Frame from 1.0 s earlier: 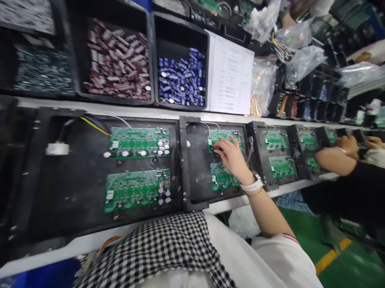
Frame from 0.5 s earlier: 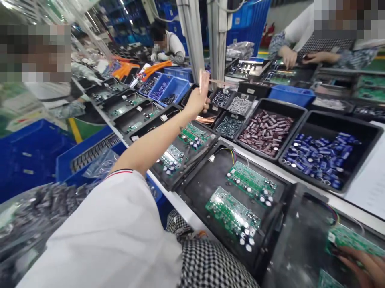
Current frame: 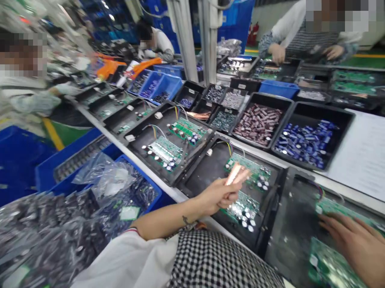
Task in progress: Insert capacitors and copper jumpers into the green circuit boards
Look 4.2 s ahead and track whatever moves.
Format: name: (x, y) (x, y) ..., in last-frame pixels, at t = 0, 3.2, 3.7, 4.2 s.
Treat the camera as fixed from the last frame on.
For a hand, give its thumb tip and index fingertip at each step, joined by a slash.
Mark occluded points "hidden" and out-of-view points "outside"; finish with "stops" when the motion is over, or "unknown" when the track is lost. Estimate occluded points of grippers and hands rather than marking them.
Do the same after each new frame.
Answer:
bundle of copper jumper strips: (235, 179) hidden hidden (223, 198)
right hand: (318, 226)/(312, 218) (246, 160)/(243, 163) (246, 160)/(244, 163) (232, 184)/(233, 185)

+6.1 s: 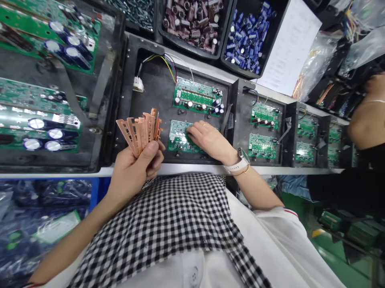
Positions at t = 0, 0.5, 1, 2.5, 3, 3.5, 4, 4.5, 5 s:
bundle of copper jumper strips: (141, 134) (153, 147) (159, 146) (165, 131) (186, 129) (207, 126) (228, 124) (267, 86) (259, 110)
copper jumper strip: hidden hidden hidden hidden hidden hidden (243, 134) (274, 109) (262, 110)
left hand: (159, 143)/(162, 150) (168, 156)/(168, 166) (176, 153)/(176, 149) (171, 138)/(164, 143) unknown
right hand: (192, 136)/(189, 136) (197, 146)/(193, 148) (192, 152)/(185, 146) (205, 134)/(195, 133) (205, 145)/(196, 145) (200, 145)/(193, 146) (250, 131)/(247, 134) (287, 111)/(275, 113) (273, 110)/(264, 112)

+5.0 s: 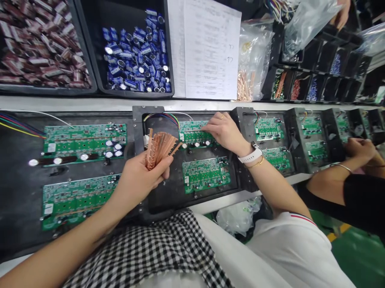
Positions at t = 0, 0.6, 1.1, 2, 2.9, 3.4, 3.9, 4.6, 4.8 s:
bundle of copper jumper strips: (159, 150) (171, 152) (162, 147) (181, 178) (178, 170) (178, 170) (170, 173) (133, 162) (129, 159)
copper jumper strip: hidden hidden hidden (196, 164) (200, 167) (199, 165) (201, 167) (203, 169) (203, 169)
left hand: (175, 158)/(168, 166) (182, 158)/(182, 165) (176, 152)/(178, 151) (197, 174)/(191, 163) (189, 173)/(183, 175) (187, 176)/(183, 174) (182, 178)/(180, 175) (149, 166)/(138, 175) (146, 168)/(125, 160)
right hand: (206, 130)/(200, 132) (199, 155)/(190, 155) (216, 135)/(205, 139) (220, 171)/(217, 172) (203, 175)/(194, 175) (202, 169)/(197, 169) (190, 178)/(184, 177) (208, 185)/(199, 184) (205, 183)/(198, 185)

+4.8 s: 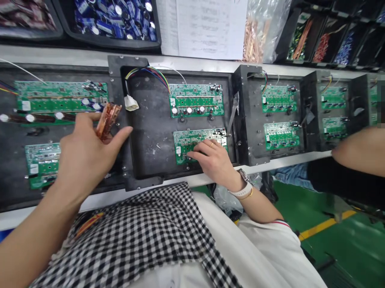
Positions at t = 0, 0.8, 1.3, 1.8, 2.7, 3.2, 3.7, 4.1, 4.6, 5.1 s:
bundle of copper jumper strips: (108, 122) (128, 127) (122, 127) (113, 131) (90, 135) outside outside outside hidden hidden
black tray with two green circuit boards: (179, 123) (178, 125) (178, 127) (175, 130) (160, 132) (100, 149) outside outside outside outside
left hand: (128, 133)/(104, 123) (135, 138)/(109, 118) (130, 137)/(114, 121) (130, 137)/(117, 121) (116, 140)/(105, 124) (27, 149)/(17, 124) outside outside unknown
right hand: (197, 154)/(189, 157) (239, 146)/(235, 140) (239, 147)/(234, 142) (238, 148)/(233, 143) (229, 150)/(225, 146) (226, 172)/(224, 164) (84, 192)/(81, 184) (88, 184)/(84, 178) (92, 181)/(79, 175) (87, 182)/(82, 169)

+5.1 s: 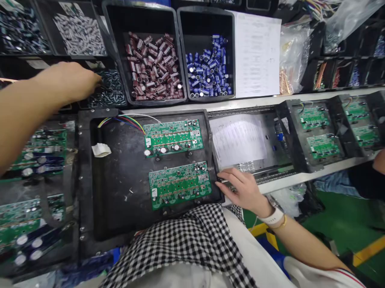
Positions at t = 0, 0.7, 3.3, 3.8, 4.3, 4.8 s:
left hand: (97, 88)/(98, 88) (183, 123)/(181, 133) unknown
right hand: (220, 184)/(217, 176) (189, 130)/(183, 130) (213, 164)/(206, 168) (210, 164)/(209, 168) (227, 94)/(219, 96) (223, 80)/(218, 78)

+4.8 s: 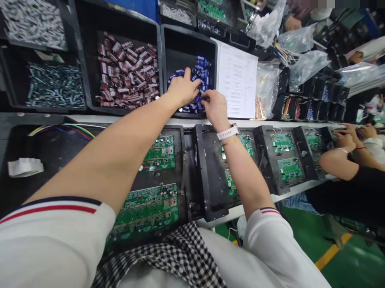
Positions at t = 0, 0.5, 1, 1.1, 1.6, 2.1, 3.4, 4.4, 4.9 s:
handful of blue capacitors: (191, 86) (191, 70) (87, 202) (103, 222) (144, 205) (143, 201) (138, 210) (142, 210) (145, 219)
blue capacitor: (203, 98) (179, 148) (165, 153) (165, 154) (164, 153) (163, 153) (154, 163) (162, 156) (162, 156)
blue capacitor: hidden hidden hidden hidden hidden hidden (152, 188) (160, 169) (163, 168)
blue capacitor: hidden hidden hidden hidden hidden hidden hidden (150, 190) (172, 160)
left hand: (201, 88)/(199, 80) (198, 46)/(196, 54) (113, 173)/(112, 176) (123, 193)/(125, 194) (150, 183)/(156, 190) (151, 182)/(152, 184) (150, 193)/(151, 184) (151, 185)/(155, 192) (156, 187)/(158, 201)
right hand: (204, 100)/(199, 97) (181, 149)/(175, 145) (166, 154)/(165, 153) (163, 156)/(164, 153) (162, 155)/(163, 151) (161, 154)/(167, 152) (154, 176)/(151, 164) (160, 172)/(159, 170) (172, 164)/(169, 159)

